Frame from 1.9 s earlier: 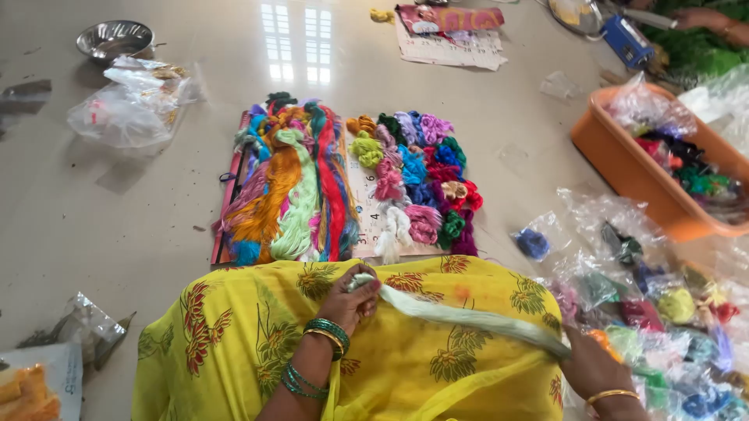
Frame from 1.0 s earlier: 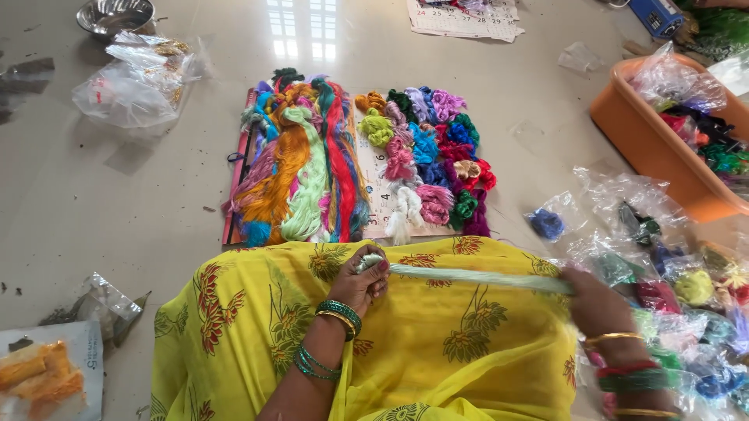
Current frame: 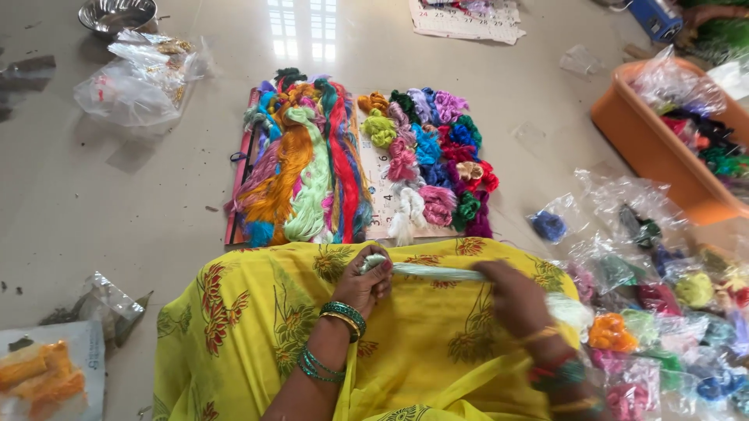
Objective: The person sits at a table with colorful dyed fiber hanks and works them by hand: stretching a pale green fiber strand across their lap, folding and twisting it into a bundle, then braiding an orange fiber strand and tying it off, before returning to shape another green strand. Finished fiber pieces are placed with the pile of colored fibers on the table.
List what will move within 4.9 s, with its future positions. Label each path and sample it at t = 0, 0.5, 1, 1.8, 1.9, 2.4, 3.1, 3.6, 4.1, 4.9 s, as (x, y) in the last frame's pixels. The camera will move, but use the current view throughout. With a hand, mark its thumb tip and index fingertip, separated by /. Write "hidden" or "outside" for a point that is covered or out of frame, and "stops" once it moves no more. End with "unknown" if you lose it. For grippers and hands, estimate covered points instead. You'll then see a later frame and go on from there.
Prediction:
pale green fiber hank: (466, 275) (485, 292) (485, 295) (471, 283) (475, 283) (472, 281) (484, 279) (481, 291) (487, 291) (476, 295)
left hand: (388, 262)/(384, 258) (392, 259)/(388, 259) (388, 262)/(384, 259) (385, 258)/(381, 256) (389, 260)/(383, 258) (375, 252)/(373, 252) (379, 257)/(375, 256) (387, 261)/(382, 257) (392, 267)/(389, 255) (395, 267)/(396, 260)
right hand: (497, 286)/(476, 264) (606, 321)/(606, 294) (400, 277)/(388, 251) (582, 307)/(586, 300) (579, 307)/(576, 306) (604, 329)/(592, 319) (412, 280)/(404, 251) (609, 329)/(598, 312) (388, 292)/(382, 244) (560, 300)/(561, 268)

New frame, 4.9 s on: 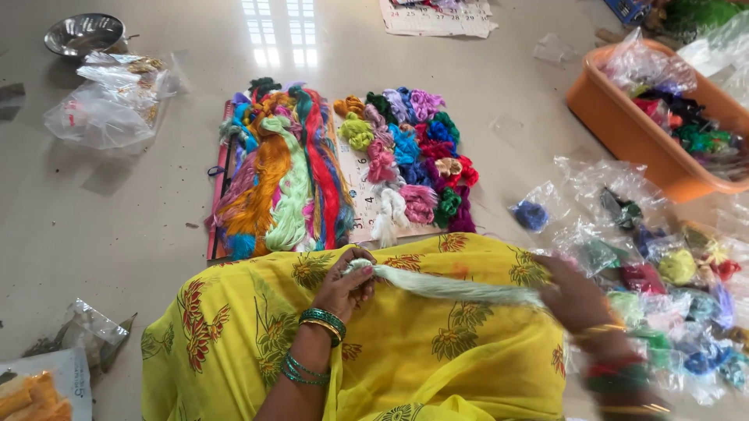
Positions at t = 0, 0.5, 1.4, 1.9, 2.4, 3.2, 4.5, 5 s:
pale green fiber hank: (451, 289) (480, 289) (459, 284) (460, 274) (458, 281) (465, 276) (475, 289) (475, 281)
left hand: (369, 267)/(369, 260) (360, 259)/(363, 261) (364, 264)/(365, 259) (355, 255)/(356, 253) (360, 260)/(360, 252) (349, 252)/(350, 244) (358, 259)/(349, 252) (366, 267)/(362, 251)
right hand: (536, 286)/(536, 255) (421, 278)/(402, 262) (380, 292)/(369, 247) (589, 299)/(576, 276) (549, 265)/(558, 252) (577, 303)/(567, 280) (604, 321)/(598, 299) (394, 281)/(395, 243)

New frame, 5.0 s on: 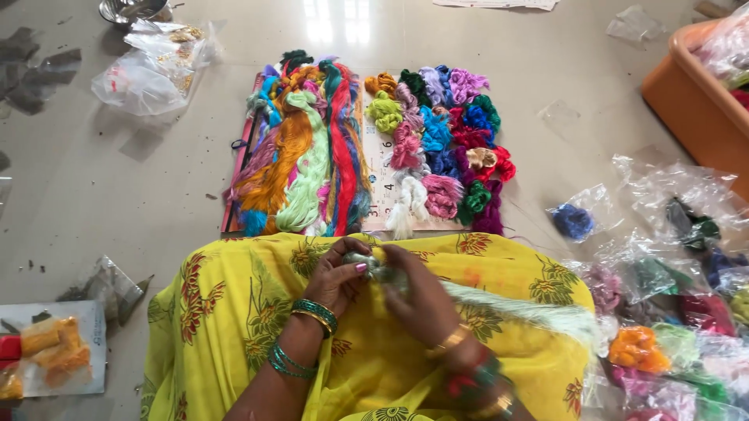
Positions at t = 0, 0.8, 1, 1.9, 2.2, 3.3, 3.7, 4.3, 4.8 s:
pale green fiber hank: (480, 299) (471, 303) (465, 300) (469, 300) (444, 293) (454, 294) (480, 307) (465, 302) (469, 303)
left hand: (362, 266)/(361, 248) (360, 261)/(359, 247) (362, 262)/(360, 247) (363, 261)/(365, 246) (364, 262)/(361, 251) (360, 256)/(358, 250) (359, 259)/(357, 253) (353, 253)/(357, 247) (358, 252)/(357, 245)
right hand: (385, 288)/(389, 246) (635, 362)/(643, 326) (484, 321)/(489, 266) (636, 367)/(653, 336) (435, 288)/(455, 239) (465, 290)/(473, 241) (430, 298)/(408, 269) (602, 368)/(610, 354) (390, 298)/(399, 253)

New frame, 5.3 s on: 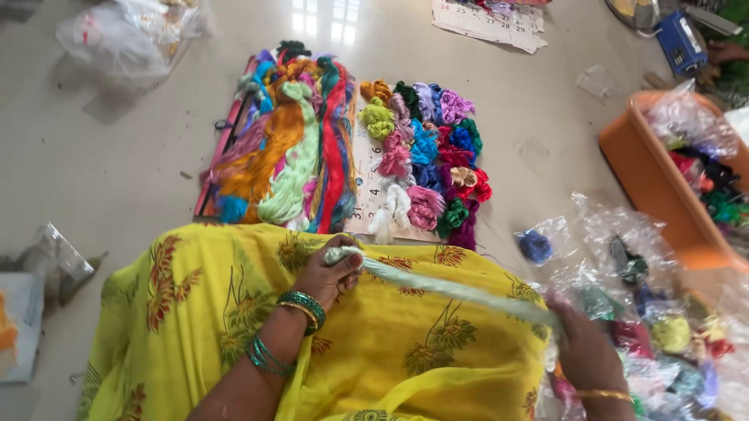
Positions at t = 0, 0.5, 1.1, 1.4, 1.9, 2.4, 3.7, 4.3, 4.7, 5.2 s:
pale green fiber hank: (451, 289) (462, 304) (451, 302) (446, 299) (409, 274) (445, 301) (440, 296) (436, 286) (446, 306) (448, 308)
left hand: (357, 256)/(356, 251) (358, 262)/(357, 253) (347, 253)/(348, 247) (351, 253)/(352, 247) (346, 255)/(345, 249) (351, 252)/(349, 248) (346, 250)/(346, 247) (353, 258)/(351, 254) (350, 253)/(348, 251) (338, 257)/(338, 254)
right hand: (561, 337)/(553, 309) (391, 282)/(392, 251) (589, 351)/(582, 340) (523, 315)/(533, 287) (421, 284)/(410, 263) (572, 376)/(572, 368) (539, 317)/(546, 289) (504, 297)/(497, 280) (579, 374)/(597, 366) (392, 285)/(379, 258)

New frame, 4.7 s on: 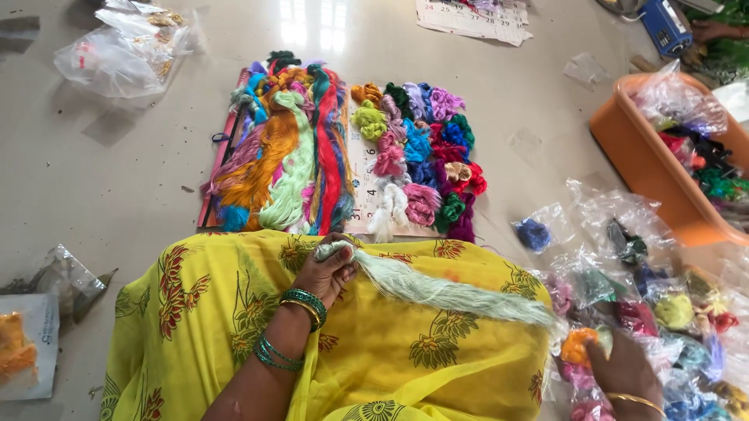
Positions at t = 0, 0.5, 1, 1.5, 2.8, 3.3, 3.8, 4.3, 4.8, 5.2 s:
pale green fiber hank: (442, 292) (444, 294) (437, 288) (452, 292) (444, 284) (446, 305) (429, 318) (415, 273) (442, 284) (448, 283)
right hand: (581, 353)/(598, 344) (388, 277)/(375, 252) (578, 371)/(584, 349) (371, 286)/(374, 242) (366, 266)/(356, 240) (570, 311)/(557, 292) (591, 329)/(602, 306) (442, 282)/(430, 261) (586, 359)/(605, 330) (381, 283)/(378, 249)

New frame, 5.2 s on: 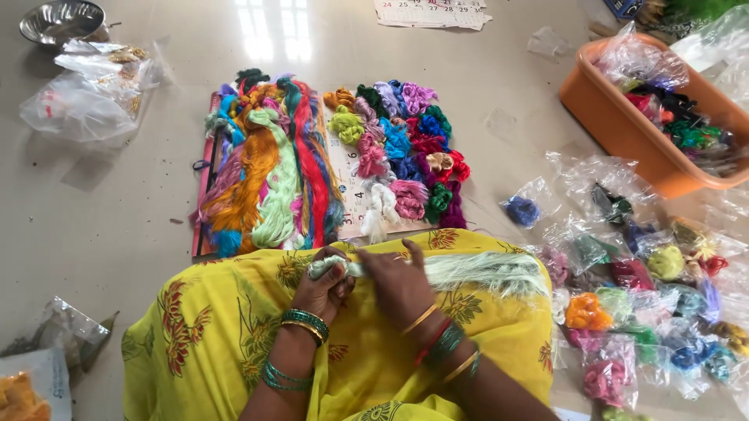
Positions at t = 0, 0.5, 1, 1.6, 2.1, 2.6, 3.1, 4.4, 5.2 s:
pale green fiber hank: (442, 271) (428, 281) (430, 159) (381, 122) (341, 162) (317, 180) (332, 185) (362, 232) (394, 198)
left hand: (338, 267)/(339, 260) (344, 214)/(336, 204) (452, 51)/(426, 42) outside (364, 42)/(336, 28) (274, 49)/(241, 28) (325, 89)/(309, 62) (367, 190)/(372, 150) (332, 165)/(328, 113)
right hand: (378, 282)/(370, 249) (599, 290)/(598, 276) (392, 268)/(402, 205) (386, 276)/(414, 215) (503, 283)/(494, 244) (620, 201)/(590, 184) outside (600, 200)/(595, 173) (494, 275)/(475, 277)

